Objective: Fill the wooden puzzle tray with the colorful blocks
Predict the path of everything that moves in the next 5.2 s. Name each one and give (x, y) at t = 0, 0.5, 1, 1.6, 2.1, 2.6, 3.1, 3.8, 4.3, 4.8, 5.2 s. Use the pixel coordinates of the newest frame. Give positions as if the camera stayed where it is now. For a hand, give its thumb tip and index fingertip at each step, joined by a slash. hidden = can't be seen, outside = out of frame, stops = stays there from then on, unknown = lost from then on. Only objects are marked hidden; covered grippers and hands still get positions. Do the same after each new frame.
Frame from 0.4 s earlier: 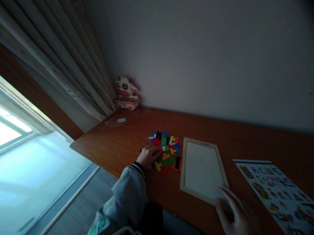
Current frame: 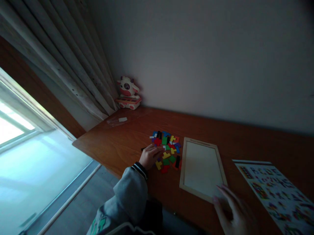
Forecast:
orange U-shaped block: hidden (200, 196) (210, 188) (217, 192) (210, 187) (207, 176) (202, 177) (188, 174) stops
wooden puzzle tray: (202, 168) (202, 168) (202, 168) (216, 172) (207, 168) stops
left hand: (164, 152)/(165, 151) (206, 194)/(200, 177) (181, 177)/(185, 165) (192, 172)/(193, 161) (174, 160)/(176, 151) (156, 167)/(151, 149) (155, 159)/(157, 153) (154, 159)/(157, 152) (153, 159)/(157, 152) (153, 159)/(157, 154) (152, 160)/(159, 156)
right hand: (216, 202)/(218, 188) (205, 198)/(201, 190) (215, 192)/(214, 191) (222, 197)/(219, 189) (212, 193)/(212, 186) (209, 185)/(208, 177) (205, 188)/(202, 182) (193, 182)/(188, 176) (192, 185)/(186, 179) stops

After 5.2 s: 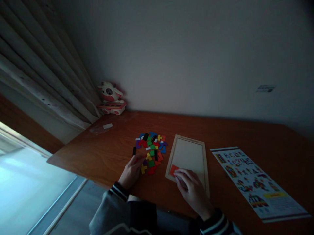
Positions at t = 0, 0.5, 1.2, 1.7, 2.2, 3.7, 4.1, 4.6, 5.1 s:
orange U-shaped block: (140, 153) (184, 179) (199, 177) (200, 180) (201, 180) hidden hidden hidden hidden
orange stepped block: hidden (158, 162) (158, 162) (158, 162) (158, 162) hidden hidden (181, 180) (192, 180)
left hand: (140, 163)/(147, 158) (178, 179)/(183, 174) (173, 178)/(177, 175) (175, 182)/(177, 176) (177, 184)/(177, 178) (163, 168)/(164, 162) (162, 167)/(164, 165) (179, 187)/(182, 183) (163, 169)/(166, 164)
right hand: (179, 179)/(174, 175) (192, 184)/(189, 182) (200, 187)/(196, 182) (196, 188)/(196, 172) (197, 188)/(197, 180) (199, 188)/(198, 180) (199, 188)/(197, 180) (188, 191)/(187, 180) (192, 186)/(189, 181)

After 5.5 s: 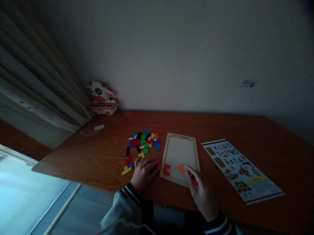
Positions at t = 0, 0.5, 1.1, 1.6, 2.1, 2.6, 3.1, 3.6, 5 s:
orange stepped block: (183, 169) (176, 175) (172, 175) (177, 176) stops
orange T-shaped block: (158, 166) (158, 166) (157, 165) (153, 165) (187, 174) (191, 176) (187, 180) stops
left hand: (158, 168)/(158, 164) (157, 169)/(157, 162) (156, 168)/(159, 164) (153, 168)/(157, 169) (174, 182)/(178, 178) (175, 184)/(178, 183) (177, 187)/(180, 185) (153, 168)/(156, 163) (159, 146)/(158, 143)
right hand: (188, 177)/(186, 168) (182, 178)/(177, 170) (179, 183)/(173, 176) (185, 180)/(181, 173) (194, 181)/(190, 175) (188, 184)/(186, 178) (187, 186)/(184, 176) (189, 184)/(186, 177) (189, 185)/(187, 178)

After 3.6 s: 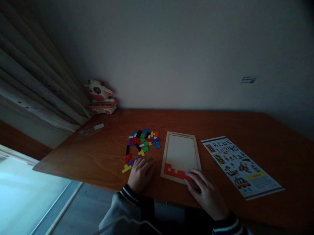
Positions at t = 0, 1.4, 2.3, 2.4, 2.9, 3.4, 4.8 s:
yellow block: (153, 134) (153, 137) (154, 141) (155, 140) (157, 139) (161, 141) (151, 133)
left hand: (153, 165)/(156, 161) (158, 144)/(158, 141) (157, 141)/(157, 137) (157, 142)/(157, 137) (160, 142)/(160, 136) (163, 142)/(162, 142) (154, 132)/(156, 135)

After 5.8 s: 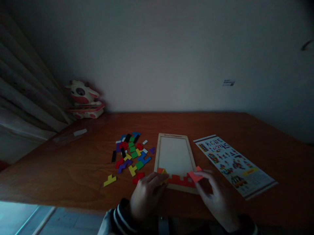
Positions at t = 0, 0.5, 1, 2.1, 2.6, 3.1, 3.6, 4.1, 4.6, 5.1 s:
orange U-shaped block: (160, 171) (160, 171) (160, 171) hidden hidden hidden hidden hidden (159, 187) (157, 184)
orange stepped block: (173, 180) (173, 180) (173, 180) (169, 176) stops
orange T-shaped block: (184, 181) (184, 181) (184, 181) (180, 174) (182, 173) (182, 173) (179, 173) (181, 176) (182, 178) (182, 178)
orange U-shaped block: (196, 174) (203, 179) (200, 192) (187, 178) (195, 190) (179, 188) (184, 177) (187, 182) (192, 180) (196, 176)
yellow block: (164, 177) (157, 174) (158, 184) (161, 176) (162, 176) (158, 172) (159, 174) (161, 176) (159, 173) (159, 176)
left hand: (167, 184)/(170, 178) (158, 182)/(162, 178) (161, 191)/(165, 186) (162, 185)/(166, 181) (161, 186)/(167, 183) (160, 184)/(164, 178) (160, 184)/(165, 180) (162, 186)/(166, 182) (157, 182)/(164, 177) (158, 181)/(163, 178)
right hand: (198, 179)/(196, 173) (200, 185)/(199, 177) (197, 194)/(194, 185) (187, 181)/(183, 176) (196, 194)/(191, 187) (181, 189)/(174, 183) (184, 182)/(178, 174) (188, 186)/(182, 179) (194, 185)/(188, 174) (198, 180)/(195, 176)

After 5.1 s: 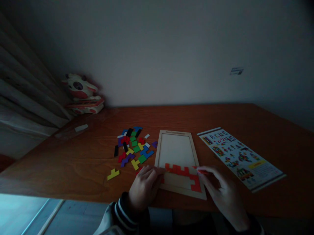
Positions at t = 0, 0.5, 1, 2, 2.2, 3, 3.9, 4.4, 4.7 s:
orange U-shaped block: (201, 170) (195, 163) (186, 147) (173, 135) (173, 136) (178, 141) (178, 143) (177, 143) (176, 141)
yellow block: (162, 170) (156, 168) (163, 154) (166, 131) (168, 132) (173, 142) stops
left hand: (161, 175)/(166, 172) (157, 170)/(158, 164) (164, 158)/(167, 151) (168, 132)/(164, 131) (170, 133)/(167, 133) (173, 144)/(175, 142) (170, 150)/(179, 143) (163, 146)/(172, 140) (162, 145)/(169, 141)
right hand: (202, 174)/(199, 170) (200, 172)/(198, 164) (189, 148)/(187, 145) (175, 136)/(172, 135) (174, 136)/(172, 136) (178, 141)/(177, 137) (179, 143)/(176, 139) (173, 147)/(169, 139) (173, 147)/(171, 145)

